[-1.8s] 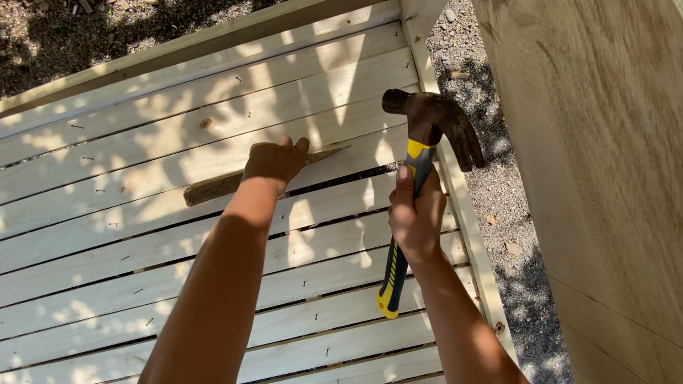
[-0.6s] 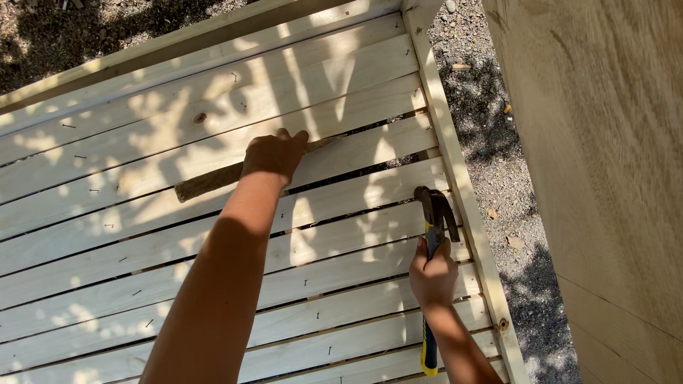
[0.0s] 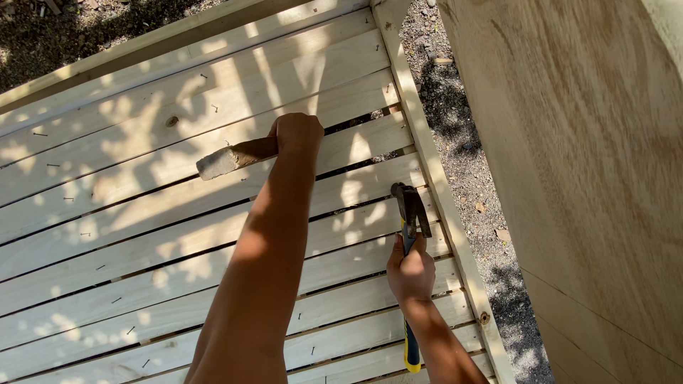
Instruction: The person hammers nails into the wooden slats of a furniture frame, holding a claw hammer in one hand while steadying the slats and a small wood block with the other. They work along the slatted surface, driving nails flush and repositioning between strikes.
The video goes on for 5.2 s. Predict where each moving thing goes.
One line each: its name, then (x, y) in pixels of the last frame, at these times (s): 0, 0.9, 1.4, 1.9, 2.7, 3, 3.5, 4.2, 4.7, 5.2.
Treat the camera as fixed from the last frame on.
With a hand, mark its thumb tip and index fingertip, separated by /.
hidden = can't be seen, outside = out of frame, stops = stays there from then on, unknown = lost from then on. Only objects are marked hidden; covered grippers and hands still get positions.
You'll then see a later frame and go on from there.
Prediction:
claw hammer with yellow and gray handle: (409, 240) (406, 242) (405, 243) (409, 238) (410, 238) (410, 236) (453, 182) (444, 171) (435, 182) (437, 176)
tapered wooden wedge: (265, 148) (281, 142) (277, 147) (260, 152) (272, 155) (276, 151) (269, 151) (271, 149) (275, 149) (277, 147)
left hand: (300, 145)/(301, 136) (287, 155)/(300, 142) (293, 153)/(302, 140) (294, 143)/(293, 133) (286, 151)/(288, 140) (282, 148)/(274, 142) (286, 146)/(279, 136) (290, 150)/(286, 140) (291, 146)/(285, 138) (298, 145)/(290, 140)
right hand: (398, 238)/(411, 239) (396, 238)/(407, 240) (395, 238)/(407, 241) (397, 236)/(412, 238) (399, 235)/(415, 237) (400, 236)/(415, 236) (434, 176)/(443, 185) (426, 165)/(437, 170) (422, 168)/(434, 175) (423, 157)/(436, 161)

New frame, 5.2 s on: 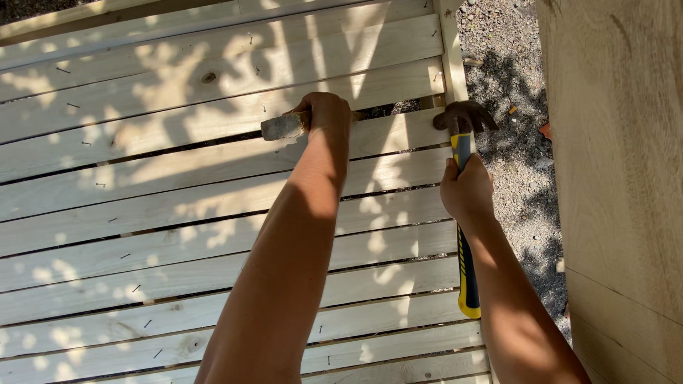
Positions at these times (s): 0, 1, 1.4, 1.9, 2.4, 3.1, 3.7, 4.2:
claw hammer with yellow and gray handle: (463, 174) (447, 185) (458, 180) (463, 182) (453, 196) (445, 200) stops
tapered wooden wedge: (303, 123) (294, 104) (299, 97) (301, 106) (297, 122) (299, 169) (305, 148) (316, 147)
left hand: (324, 123)/(317, 117) (311, 109)/(305, 101) (315, 112)/(312, 97) (318, 112)/(317, 91) (316, 120)/(314, 113) (305, 168)/(308, 156) (315, 149)/(321, 133) (323, 151)/(328, 130)
right hand: (453, 153)/(463, 159) (437, 174)/(451, 181) (447, 170)/(461, 178) (449, 174)/(464, 181) (441, 185)/(460, 188) (433, 192)/(450, 198) stops

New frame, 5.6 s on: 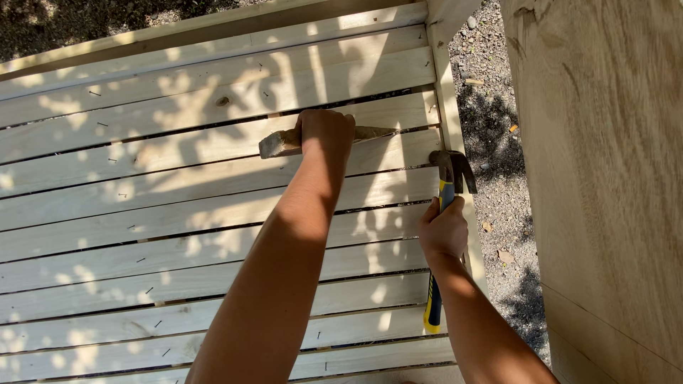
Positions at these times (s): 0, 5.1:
claw hammer with yellow and gray handle: (445, 207) (465, 201)
right hand: (434, 200)/(447, 207) (452, 190)/(466, 194)

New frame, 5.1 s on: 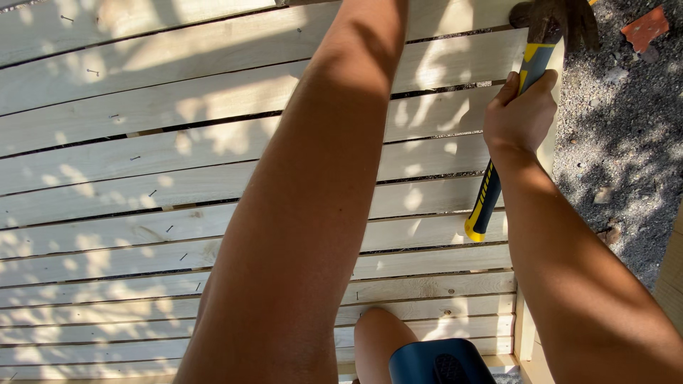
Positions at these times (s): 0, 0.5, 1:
claw hammer with yellow and gray handle: (526, 91) (510, 96) (504, 97)
tapered wooden wedge: hidden outside (318, 31)
right hand: (512, 76)/(530, 82) (496, 84)/(514, 95) (491, 85)/(510, 94)

